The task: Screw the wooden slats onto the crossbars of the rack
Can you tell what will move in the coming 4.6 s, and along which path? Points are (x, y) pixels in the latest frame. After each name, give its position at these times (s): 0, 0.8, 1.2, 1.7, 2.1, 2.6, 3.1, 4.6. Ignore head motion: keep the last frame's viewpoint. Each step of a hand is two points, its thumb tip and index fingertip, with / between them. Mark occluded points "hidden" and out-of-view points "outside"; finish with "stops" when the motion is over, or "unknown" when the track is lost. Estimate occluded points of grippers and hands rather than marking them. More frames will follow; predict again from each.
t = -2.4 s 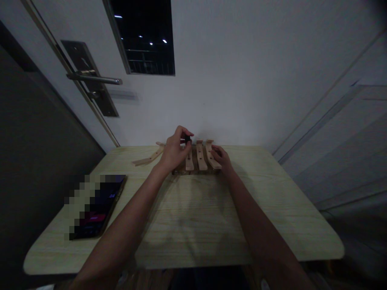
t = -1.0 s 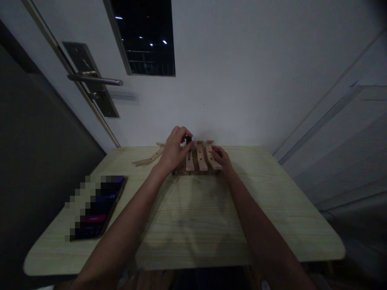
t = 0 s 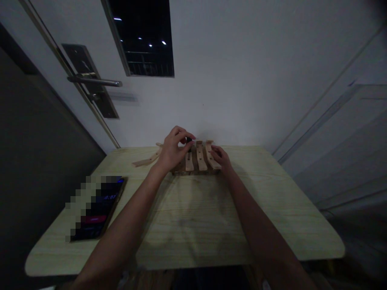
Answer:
left hand: (193, 142)/(195, 140) (189, 141)/(194, 137) (183, 142)/(194, 137) (194, 144)/(197, 138) (190, 144)/(194, 133) (192, 143)/(193, 130) (189, 143)/(192, 131) (194, 144)/(194, 138)

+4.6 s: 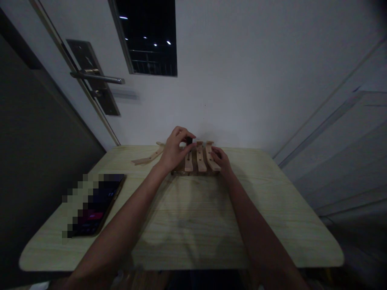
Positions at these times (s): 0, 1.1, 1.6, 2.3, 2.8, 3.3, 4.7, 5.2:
left hand: (195, 144)/(195, 139) (191, 144)/(196, 138) (194, 149)/(194, 140) (193, 148)/(191, 135) (192, 148)/(194, 143) (182, 162)/(184, 157) (183, 167)/(186, 160) (182, 167)/(186, 160)
right hand: (211, 153)/(210, 149) (210, 153)/(211, 149) (211, 153)/(211, 149) (219, 145)/(219, 142) (189, 145)/(187, 142) (187, 145)/(193, 144) (184, 145)/(190, 140) (189, 142)/(190, 143)

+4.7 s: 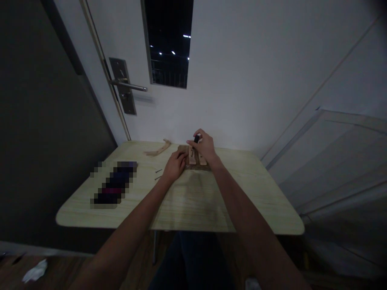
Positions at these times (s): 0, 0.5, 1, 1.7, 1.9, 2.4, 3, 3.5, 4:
black-handled screwdriver: (197, 140) (195, 142) (196, 143) (202, 140) (200, 148) (200, 144) (199, 140) (204, 139) (203, 145)
curved wooden slat: (160, 151) (160, 151) (160, 151) (160, 151) (160, 151) (163, 147) (178, 139) (183, 155) (181, 155)
left hand: (185, 160)/(188, 155) (185, 160)/(188, 155) (185, 160)/(188, 155) (184, 161)/(188, 155) (185, 161)/(188, 155) (162, 148)/(159, 146) (179, 146)/(175, 145) (185, 156)/(181, 149) (185, 145)/(187, 141)
right hand: (188, 141)/(193, 138) (192, 139)/(193, 140) (195, 139)/(190, 137) (193, 139)/(196, 145) (193, 148)/(193, 149) (193, 144)/(192, 146) (192, 141)/(191, 144) (197, 139)/(195, 140) (198, 147)/(196, 143)

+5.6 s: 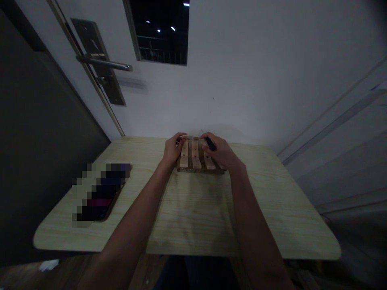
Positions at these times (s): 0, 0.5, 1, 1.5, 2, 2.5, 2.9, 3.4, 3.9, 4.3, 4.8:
black-handled screwdriver: (210, 143) (210, 144) (210, 143) (210, 143) (210, 143) (211, 140) (213, 141) (207, 150) (206, 145) (207, 128) (196, 118)
small dark screw: hidden hidden hidden hidden hidden hidden hidden (159, 173) (179, 145) (184, 138) (186, 140)
left hand: (184, 140)/(187, 136) (184, 141)/(187, 136) (184, 140)/(187, 136) (184, 140)/(186, 136) (184, 140)/(187, 136) (183, 140)/(184, 134) (169, 155)/(171, 152) (154, 175)/(157, 175) (176, 146)/(180, 144) (183, 140)/(185, 138) (182, 142)/(185, 139)
right hand: (205, 147)/(200, 140) (205, 147)/(200, 141) (204, 147)/(200, 141) (204, 147)/(200, 140) (204, 147)/(200, 140) (207, 143)/(202, 134) (203, 142)/(202, 140) (195, 151)/(195, 147) (196, 148)/(196, 142) (194, 130)/(197, 132) (186, 122)/(191, 113)

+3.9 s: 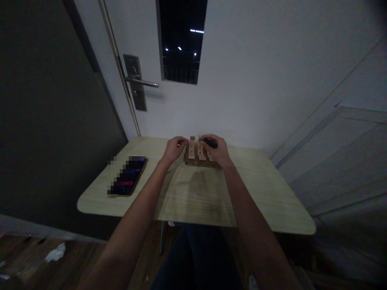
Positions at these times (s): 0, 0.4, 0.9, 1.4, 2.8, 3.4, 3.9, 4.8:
black-handled screwdriver: (209, 142) (210, 130) (202, 122) (200, 124) (197, 127) stops
right hand: (202, 143)/(201, 139) (201, 130)/(203, 132) (195, 124)/(199, 118) (195, 125)/(197, 125) (194, 130)/(194, 124) (193, 131)/(193, 125) (194, 130)/(193, 123) (196, 131)/(193, 120)

